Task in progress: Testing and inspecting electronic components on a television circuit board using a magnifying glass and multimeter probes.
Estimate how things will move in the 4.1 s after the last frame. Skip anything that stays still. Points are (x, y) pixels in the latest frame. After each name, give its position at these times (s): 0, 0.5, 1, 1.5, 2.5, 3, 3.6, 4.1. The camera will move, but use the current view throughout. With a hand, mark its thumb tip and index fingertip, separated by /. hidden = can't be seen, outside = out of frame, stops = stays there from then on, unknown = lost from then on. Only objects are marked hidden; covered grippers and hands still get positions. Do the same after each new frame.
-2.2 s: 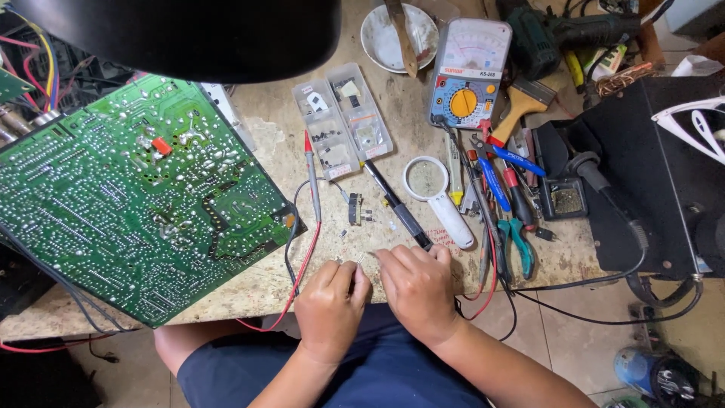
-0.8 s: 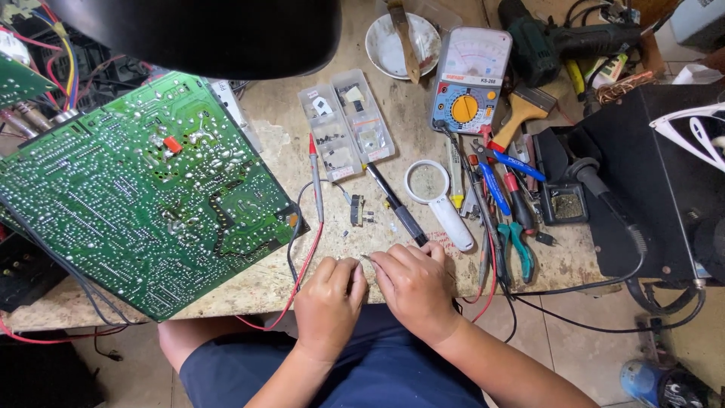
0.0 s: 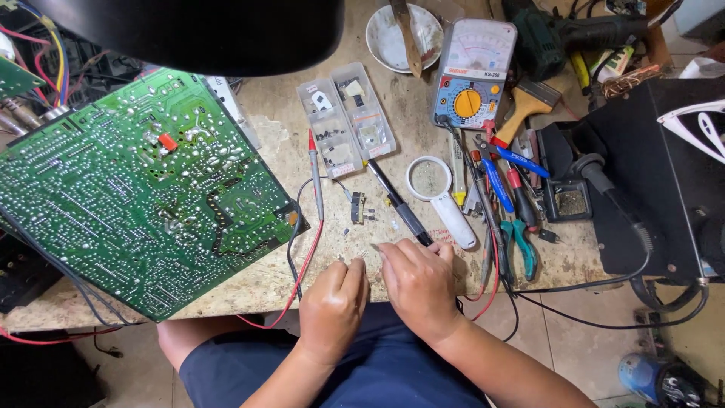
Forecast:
grey multimeter probe with red lead: (488, 254) (488, 254) hidden hidden (494, 256) (521, 300) (357, 353) (303, 318)
grey multimeter probe with black lead: (502, 254) (502, 254) hidden hidden (503, 254) (536, 307) (378, 333) (427, 305)
flat metal cutter blade: (378, 249) (370, 259) hidden hidden (523, 203) stops
left hand: (361, 266)/(358, 262) (362, 268)/(360, 259) (360, 265)/(357, 264) (356, 267)/(350, 272) (348, 256)/(347, 241) (356, 262)/(351, 247) (353, 311)/(357, 281) (328, 286)/(319, 275)
right hand: (384, 254)/(378, 247) (376, 265)/(370, 257) (482, 206)/(481, 190) (505, 223)/(503, 227) (488, 281)/(505, 252) (547, 340)/(530, 298) (393, 356)/(366, 344) (391, 297)/(382, 284)

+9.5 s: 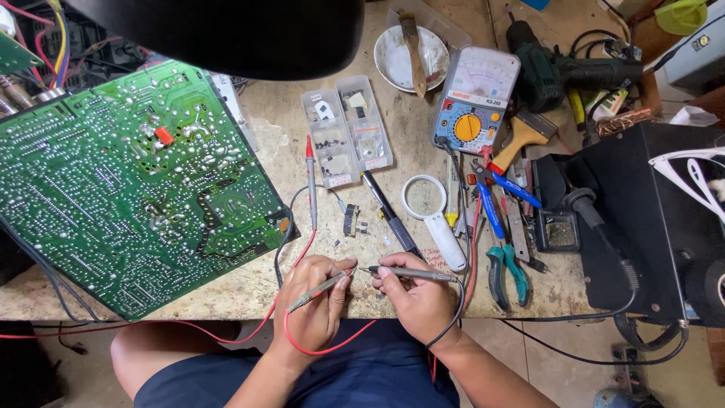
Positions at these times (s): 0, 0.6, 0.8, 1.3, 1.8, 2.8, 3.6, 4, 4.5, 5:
grey multimeter probe with red lead: (316, 291) (317, 291) (317, 291) (318, 291) (319, 290) (320, 290) (319, 290) (305, 284) (301, 273) (306, 278)
grey multimeter probe with black lead: (416, 273) (416, 274) (416, 274) (415, 275) (416, 275) (415, 275) (413, 275) (383, 296) (373, 284) (378, 280)
left hand: (344, 280)/(344, 270) (344, 280)/(347, 267) (345, 280)/(348, 265) (344, 281)/(345, 268) (344, 281)/(348, 264) (346, 279)/(346, 269) (346, 279)/(346, 271) (336, 274)/(338, 266) (322, 262)/(321, 259) (330, 262)/(326, 260)
right hand: (382, 271)/(380, 265) (383, 271)/(380, 266) (383, 271)/(380, 266) (381, 274)/(379, 268) (384, 271)/(381, 266) (383, 272)/(379, 267) (383, 273)/(379, 268) (360, 276)/(356, 258) (367, 260)/(363, 249) (365, 263)/(357, 247)

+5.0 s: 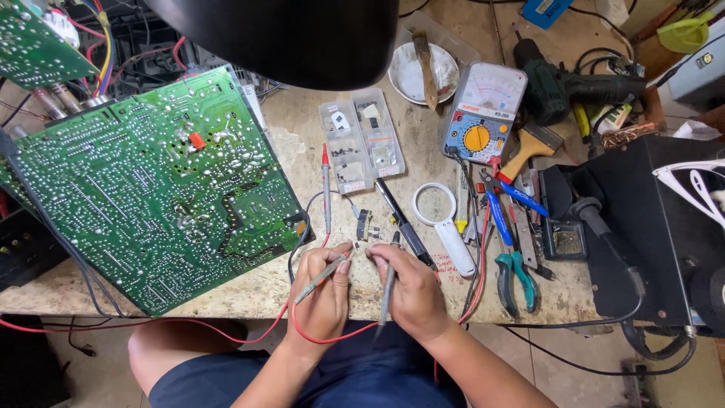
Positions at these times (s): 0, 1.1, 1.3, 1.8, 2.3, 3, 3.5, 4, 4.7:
grey multimeter probe with red lead: (321, 278) (318, 297) (322, 298) (323, 290) (325, 291) (324, 290) stops
grey multimeter probe with black lead: (390, 281) (424, 289) (420, 285) (417, 287) (416, 287) (416, 286) (410, 296) (411, 296) (406, 306)
small black transistor: (357, 245) (356, 265) (360, 265) (363, 268) stops
left hand: (344, 263)/(340, 261) (345, 285)/(346, 278) (348, 287)/(343, 283) (348, 283)/(352, 270) stops
right hand: (377, 264)/(369, 249) (400, 276)/(397, 255) (390, 278)/(388, 271) (387, 282)/(383, 274) (386, 281)/(382, 273) (387, 280)/(383, 273) (383, 288)/(380, 277) (382, 288)/(380, 276) (378, 294)/(379, 282)

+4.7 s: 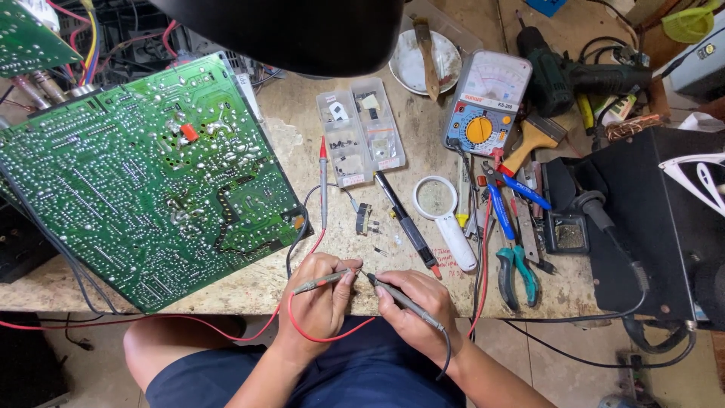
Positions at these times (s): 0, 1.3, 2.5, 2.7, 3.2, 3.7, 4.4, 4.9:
grey multimeter probe with red lead: (321, 281) (322, 280) (321, 279) (321, 279) (322, 280) (322, 280) (331, 285) (399, 313)
grey multimeter probe with black lead: (407, 301) (409, 302) (412, 302) (412, 302) (412, 299) (413, 300) (418, 316) (422, 327)
right hand: (378, 290)/(379, 277) (382, 290)/(382, 278) (385, 287)/(383, 276) (385, 287)/(383, 276) (385, 287)/(384, 275) (387, 286)/(385, 275) (391, 289)/(382, 268) (392, 323)/(395, 306)

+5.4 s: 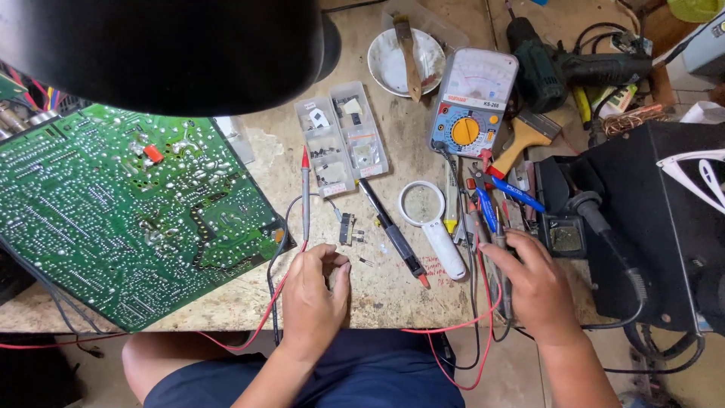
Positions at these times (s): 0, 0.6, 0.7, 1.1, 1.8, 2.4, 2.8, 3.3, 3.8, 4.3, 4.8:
small black transistor: (362, 260) (358, 247) (357, 245) (354, 236) (348, 252) (350, 254) (349, 255) (349, 256) (356, 254) (350, 261) (343, 267)
left hand: (344, 267)/(335, 254) (333, 264)/(325, 252) (333, 263)/(324, 252) (336, 261)/(324, 253) (339, 264)/(315, 248) (342, 268)/(317, 244) (338, 266)/(310, 225) (339, 267)/(310, 224) (337, 269)/(323, 227) (334, 262)/(330, 246) (332, 261)/(324, 247)
right hand: (522, 260)/(487, 246) (364, 267)/(362, 256) (363, 267)/(364, 263) (365, 256)/(358, 235) (349, 261)/(348, 243) (354, 257)/(355, 248) (351, 263)/(349, 247) (350, 264)/(347, 249) (355, 264)/(362, 244) (355, 284)/(359, 262) (346, 275)/(346, 274)

